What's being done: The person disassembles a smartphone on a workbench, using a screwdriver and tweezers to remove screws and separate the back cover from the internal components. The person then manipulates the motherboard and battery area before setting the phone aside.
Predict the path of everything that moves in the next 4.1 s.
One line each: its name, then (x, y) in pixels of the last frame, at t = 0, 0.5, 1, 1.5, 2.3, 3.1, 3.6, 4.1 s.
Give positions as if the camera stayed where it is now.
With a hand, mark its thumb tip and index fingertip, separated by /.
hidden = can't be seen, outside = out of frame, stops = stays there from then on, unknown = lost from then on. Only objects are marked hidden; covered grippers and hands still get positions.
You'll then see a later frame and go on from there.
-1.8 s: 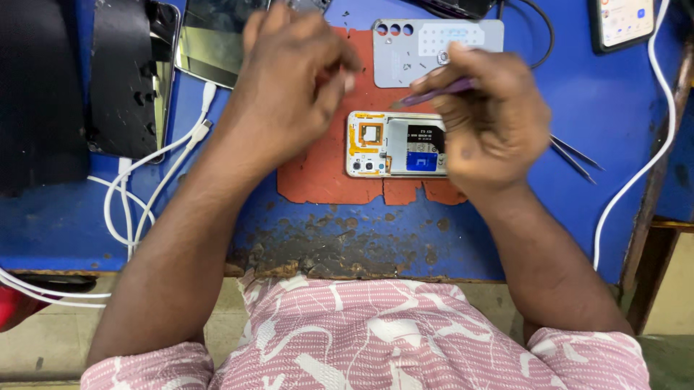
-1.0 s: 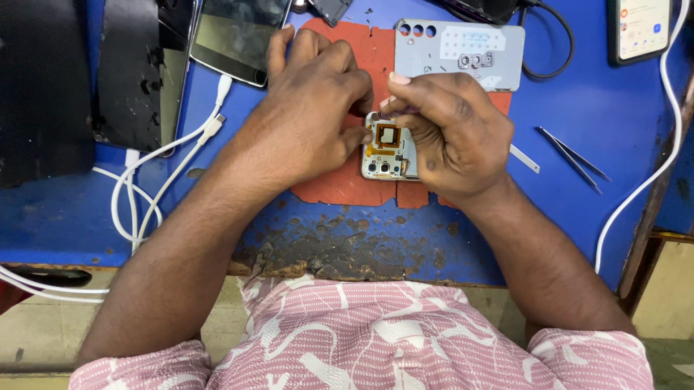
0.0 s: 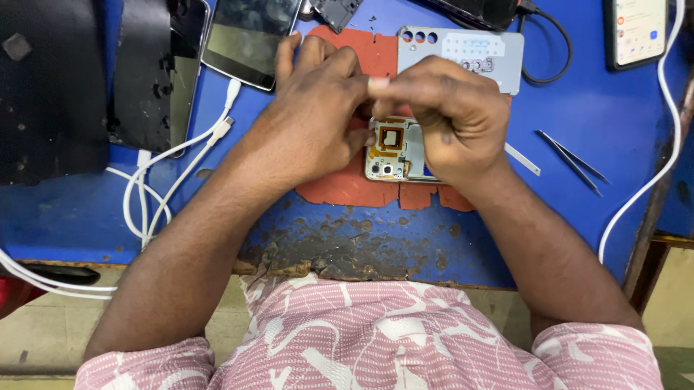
opened smartphone with battery and motherboard: (412, 154) (410, 152) (407, 157) (413, 154) (420, 153) (409, 164) (390, 158) (416, 141)
white phone midframe with orange antenna: (401, 151) (399, 149) (398, 150) (402, 151) (405, 150) (396, 162) (383, 159) (404, 136)
purple screwdriver: (401, 109) (395, 105) (394, 105) (398, 108) (422, 101) hidden hidden (409, 92)
left hand: (364, 141)/(367, 107) (364, 143)/(367, 107) (366, 140)/(367, 110) (365, 139)/(367, 108) (370, 123)/(371, 110) (378, 112)/(376, 95) (371, 122)/(387, 97) (391, 104)/(389, 78)
right hand: (391, 104)/(379, 87) (400, 102)/(381, 90) (390, 109)/(383, 79) (393, 103)/(384, 80) (404, 103)/(421, 68) (393, 128)/(382, 116) (405, 130)/(382, 108) (417, 92)/(412, 72)

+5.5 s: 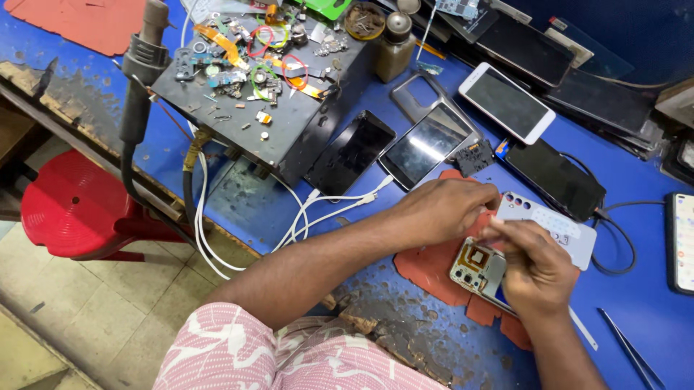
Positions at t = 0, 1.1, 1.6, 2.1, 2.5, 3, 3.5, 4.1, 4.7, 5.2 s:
opened smartphone with battery and motherboard: (490, 275) (489, 285) (502, 292) (502, 292) (502, 292) (502, 292) (502, 292) (502, 292) (482, 259) (518, 266)
white phone midframe with orange antenna: (481, 270) (479, 276) (489, 285) (489, 285) (489, 285) (489, 285) (489, 285) (489, 285) (476, 255) (503, 273)
purple screwdriver: (493, 238) (498, 248) (632, 251) (669, 278) (632, 279) (643, 283) (619, 296) (610, 308) (666, 324) (666, 324)
left hand: (481, 212)/(491, 205) (463, 236)/(460, 227) (485, 241)/(479, 232) (493, 225)/(495, 219) (461, 253)/(464, 245) (462, 246)/(460, 242) (490, 229)/(502, 222) (471, 242)/(494, 229) (475, 253)/(460, 216) (487, 226)/(502, 199)
right hand: (500, 239)/(496, 226) (497, 249)/(503, 230) (611, 245)/(652, 233) (643, 280)/(673, 265) (612, 280)/(632, 266) (618, 286)/(638, 271) (614, 303)/(610, 277) (608, 311)/(628, 294) (506, 309)/(513, 269) (554, 290)/(527, 255)

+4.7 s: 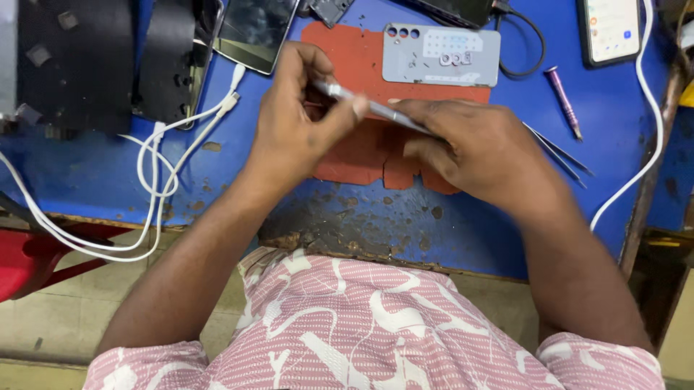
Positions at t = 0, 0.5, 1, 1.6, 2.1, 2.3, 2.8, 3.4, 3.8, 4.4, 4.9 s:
opened smartphone with battery and motherboard: (380, 110) (417, 100) (391, 87) (368, 108) (365, 107) (365, 109) (370, 117) (367, 107) (367, 113) (382, 125) (394, 119)
white phone midframe with orange antenna: (374, 108) (406, 115) (400, 65) (369, 102) (368, 103) (369, 106) (377, 114) (373, 98) (370, 95) (386, 107) (401, 109)
left hand: (362, 106)/(333, 68) (348, 64)/(366, 22) (371, 81)/(324, 7) (362, 82)/(327, 33) (363, 82)/(327, 38) (363, 85)/(328, 41) (367, 101)/(336, 51) (370, 116)/(351, 64) (407, 129)/(371, 82) (418, 136)/(386, 90) (418, 140)/(409, 89)
right hand: (412, 153)/(405, 105) (455, 110)/(423, 83) (418, 124)/(438, 70) (424, 162)/(455, 93) (419, 163)/(448, 96) (417, 162)/(444, 98) (409, 161)/(442, 97) (398, 135)/(435, 68) (392, 108)/(404, 64) (398, 117)/(411, 107) (426, 127)/(432, 110)

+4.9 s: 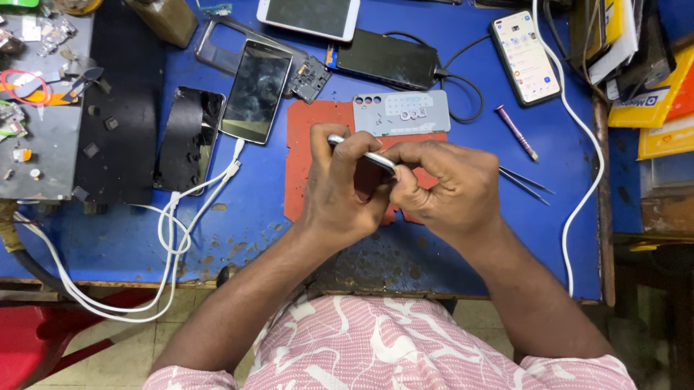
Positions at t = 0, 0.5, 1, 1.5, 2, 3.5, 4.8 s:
opened smartphone with battery and motherboard: (369, 166) (385, 175) (409, 177) (408, 181) (399, 182) (349, 151) (343, 159)
white phone midframe with orange antenna: (373, 157) (389, 168) (386, 160) hidden hidden (353, 143) (345, 152)
left hand: (391, 180)/(372, 141) (385, 185)/(387, 149) (398, 188)/(414, 151) (404, 187)/(405, 133) (403, 184)/(402, 127) (324, 128)/(297, 109) (338, 146)/(309, 124)
right hand: (389, 168)/(393, 154) (416, 176)/(407, 161) (432, 178)/(422, 163) (416, 172)/(416, 163) (403, 164)/(425, 167) (419, 177)/(407, 147) (391, 185)/(377, 158)

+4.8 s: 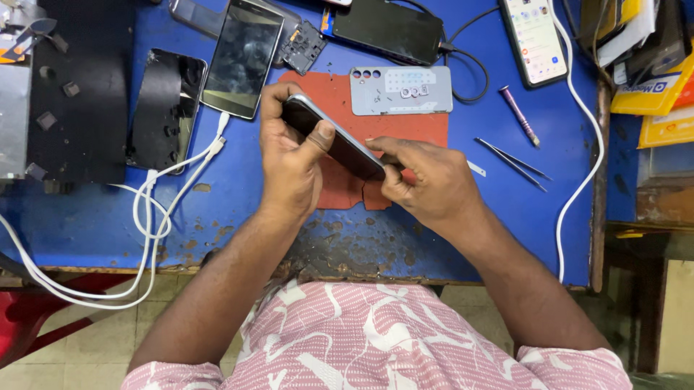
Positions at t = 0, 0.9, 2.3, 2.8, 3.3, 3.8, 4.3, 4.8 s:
opened smartphone with battery and motherboard: (338, 139) (329, 134) (347, 150) (338, 152) (326, 130) (314, 127) (325, 140) (353, 120)
white phone midframe with orange antenna: (340, 131) (335, 122) (347, 150) (332, 137) (318, 119) (392, 84) (401, 76) (402, 72)
left hand: (333, 124)/(301, 99) (349, 138)/(318, 110) (377, 150)/(350, 121) (250, 98)/(292, 51) (228, 93)/(289, 52) (217, 99)/(279, 53) (240, 97)/(308, 54) (270, 51)/(357, 42)
right hand: (388, 168)/(375, 139) (367, 143)/(352, 104) (374, 169)/(358, 129) (374, 193)/(365, 183) (339, 198)/(352, 132) (380, 168)/(417, 115) (408, 130)/(424, 74) (406, 132)/(416, 84)

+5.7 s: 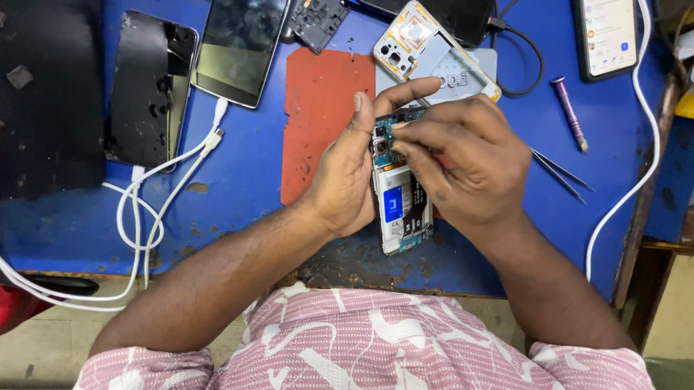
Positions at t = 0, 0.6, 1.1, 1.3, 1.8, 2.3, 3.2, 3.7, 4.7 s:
opened smartphone with battery and motherboard: (400, 184) (402, 193) (388, 175) (378, 164) (303, 93) hidden outside (371, 104) (400, 173)
small black camera module: hidden (398, 133) (540, 88) (550, 88) (598, 52) hidden outside outside (442, 133)
left hand: (352, 93)/(429, 91) (357, 96)/(431, 94) (334, 76)/(420, 77) (314, 62)/(405, 60) (318, 34)/outside unknown
right hand: (400, 145)/(408, 128) (403, 140)/(413, 124) (555, 91)/(541, 88) (569, 91)/(552, 88) (609, 60)/(610, 48) unknown

